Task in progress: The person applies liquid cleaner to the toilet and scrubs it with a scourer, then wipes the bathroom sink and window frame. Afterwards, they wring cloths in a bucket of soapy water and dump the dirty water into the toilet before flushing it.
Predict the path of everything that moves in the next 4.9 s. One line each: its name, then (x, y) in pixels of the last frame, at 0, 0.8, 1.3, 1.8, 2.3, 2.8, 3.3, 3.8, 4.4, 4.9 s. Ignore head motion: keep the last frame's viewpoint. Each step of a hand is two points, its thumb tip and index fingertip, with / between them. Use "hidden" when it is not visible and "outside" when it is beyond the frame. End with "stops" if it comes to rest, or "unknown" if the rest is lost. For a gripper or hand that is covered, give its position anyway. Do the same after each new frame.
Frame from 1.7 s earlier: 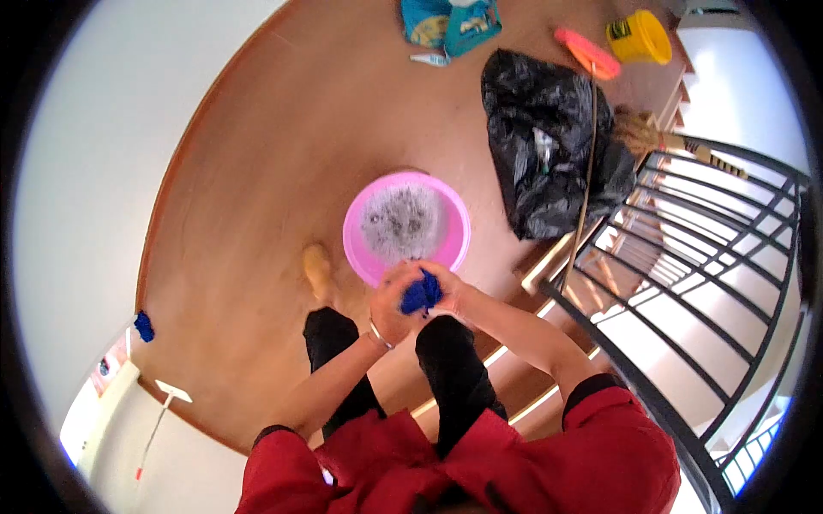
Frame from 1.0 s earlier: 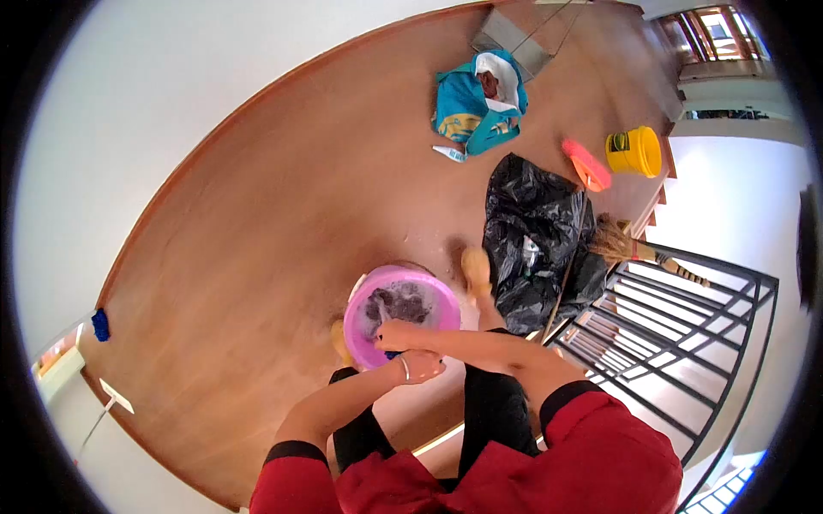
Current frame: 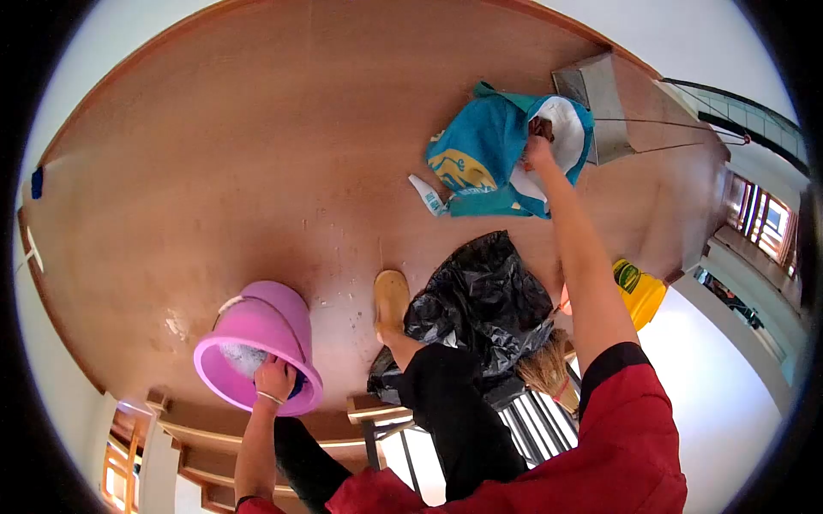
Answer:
pink plastic bucket: (259, 347) (259, 347) (259, 347) (270, 386) (201, 460) hidden hidden hidden hidden hidden
blue cloth: (297, 383) outside outside outside outside hidden hidden hidden hidden hidden
brown cloth: (540, 130) hidden hidden outside hidden hidden hidden hidden hidden hidden
left hand: (289, 367)/(286, 363) outside outside outside outside unknown

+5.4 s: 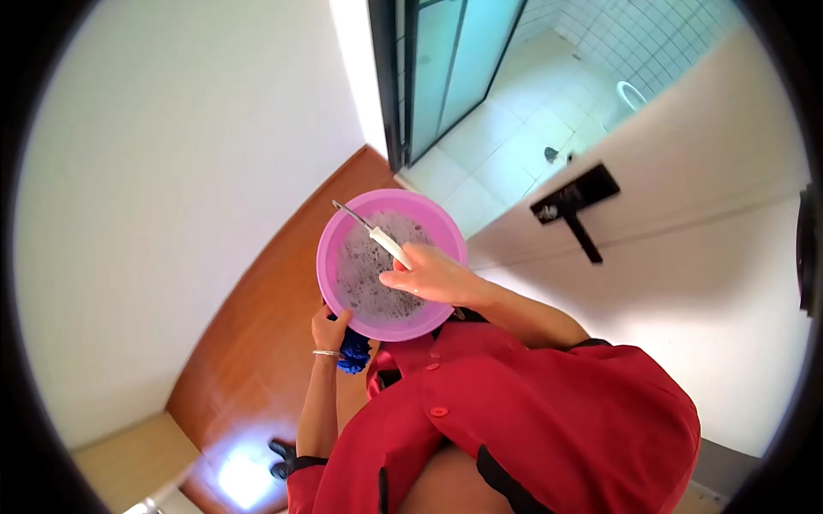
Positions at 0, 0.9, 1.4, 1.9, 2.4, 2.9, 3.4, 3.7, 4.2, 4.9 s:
pink plastic bucket: (391, 265) outside (604, 12) (628, 8) (645, 19) (651, 33) (660, 41) stops
blue cloth: (354, 351) (471, 11) (570, 11) (605, 3) (628, 13) (637, 25) (654, 34) (657, 38) (659, 41) (651, 35)
left hand: (346, 310)/(342, 306) (489, 2)/(487, 4) (574, 8)/(572, 10) (607, 3)/(607, 5) (631, 14)/(629, 15) (640, 28)/(638, 28) (656, 38)/(654, 36) (660, 42)/(656, 41) (663, 46)/(659, 45) (653, 38)/(651, 38)
right hand: (387, 277)/(407, 277) outside outside outside/(633, 1) (647, 11)/(649, 13) (655, 29)/(656, 31) (662, 40)/(663, 41) (664, 44)/(666, 46) (666, 47)/(667, 49) (660, 38)/(661, 38)

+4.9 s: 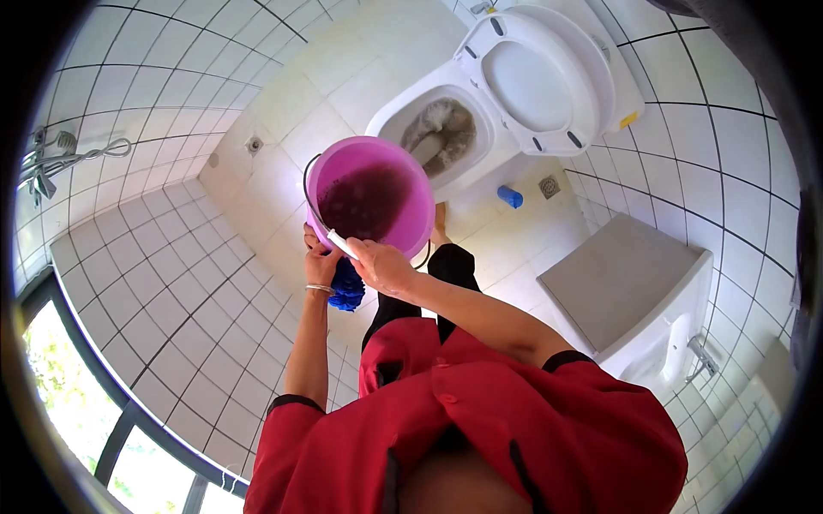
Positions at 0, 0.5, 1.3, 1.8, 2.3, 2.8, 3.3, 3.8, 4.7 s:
pink plastic bucket: (370, 199) (379, 186) (349, 185) (302, 211) (350, 174) (386, 136) (402, 118) (409, 120) (301, 197)
blue cloth: (346, 285) (383, 273) (318, 264) (269, 307) (328, 262) (412, 193) (423, 162) (444, 191) (320, 309)
brown cloth: (310, 236) (326, 237) (287, 204) (233, 232) (279, 209) (357, 150) (388, 124) (379, 126) hidden
left hand: (344, 246)/(340, 246) (385, 209)/(375, 213) (316, 232)/(316, 232) (270, 282)/(270, 274) (328, 206)/(318, 214) (437, 135)/(420, 142) (488, 128)/(467, 134) (462, 139)/(442, 142) (273, 271)/(275, 266)
right hand: (358, 259)/(356, 248) (394, 231)/(392, 210) (364, 230)/(351, 213) (300, 206)/(293, 195) (415, 186)/(425, 156) (430, 179)/(437, 167) (433, 180)/(439, 167) (439, 174)/(454, 159) (618, 60)/(608, 39)

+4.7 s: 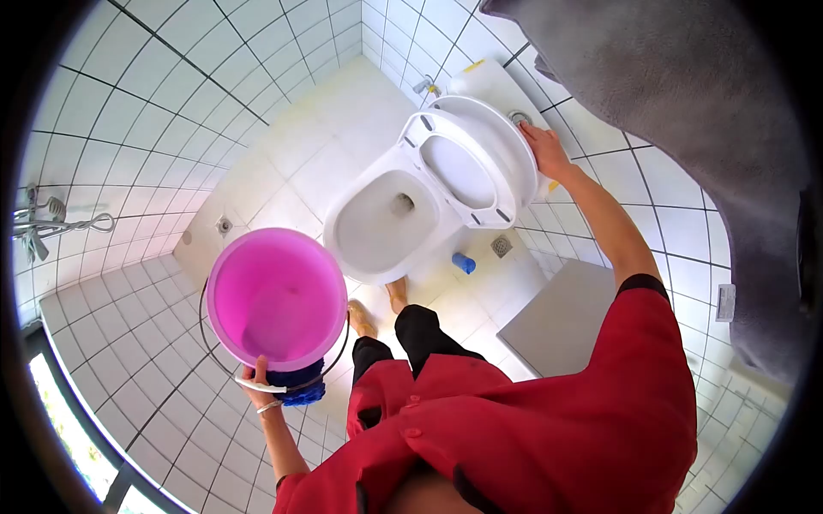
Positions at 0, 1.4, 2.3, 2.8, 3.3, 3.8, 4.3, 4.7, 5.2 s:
pink plastic bucket: (275, 299) (302, 328) (308, 315) (327, 296) (389, 283) (447, 344) (504, 369) (537, 361) (554, 374)
blue cloth: (298, 383) (301, 408) (307, 398) (316, 383) (370, 380) (405, 419) (488, 431) (517, 414) (533, 431)
left hand: (260, 356)/(261, 352) (279, 377)/(277, 374) (284, 365)/(282, 364) (297, 349)/(293, 344) (349, 340)/(343, 331) (403, 389)/(399, 379) (499, 404)/(487, 395) (529, 394)/(521, 389) (546, 410)/(538, 403)
right hand: (529, 146)/(519, 127) (534, 167)/(526, 151) (524, 153)/(515, 136) (528, 142)/(523, 134) (582, 177)/(585, 156) (606, 382)/(619, 375) (628, 368)/(624, 368) (615, 380)/(617, 374) (629, 376)/(626, 370)

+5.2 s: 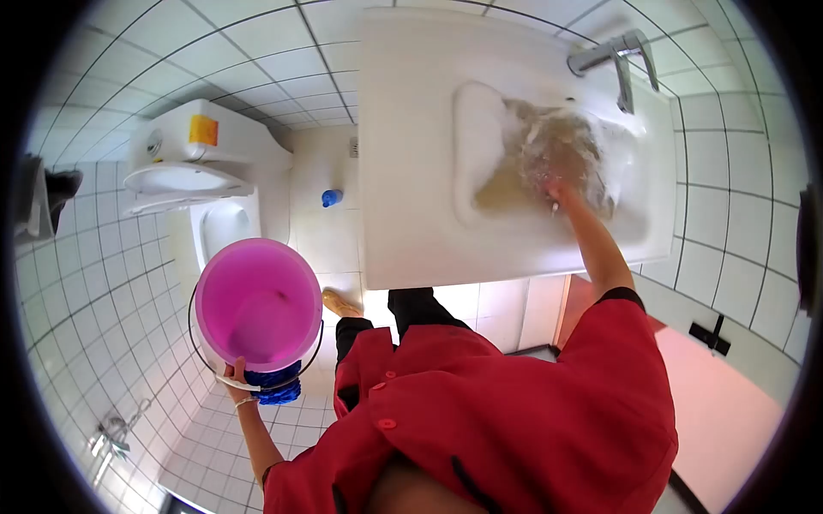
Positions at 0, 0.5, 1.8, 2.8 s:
pink plastic bucket: (259, 305) (260, 338) (266, 421) (254, 449)
blue cloth: (275, 384) (284, 408) (311, 455) (283, 466)
left hand: (239, 361)/(239, 354) (250, 387)/(251, 383) (277, 453)/(283, 451) (265, 464)/(269, 461)
right hand: (538, 155)/(531, 150) (539, 190)/(545, 171) (523, 251)/(516, 228) (224, 413)/(216, 409)

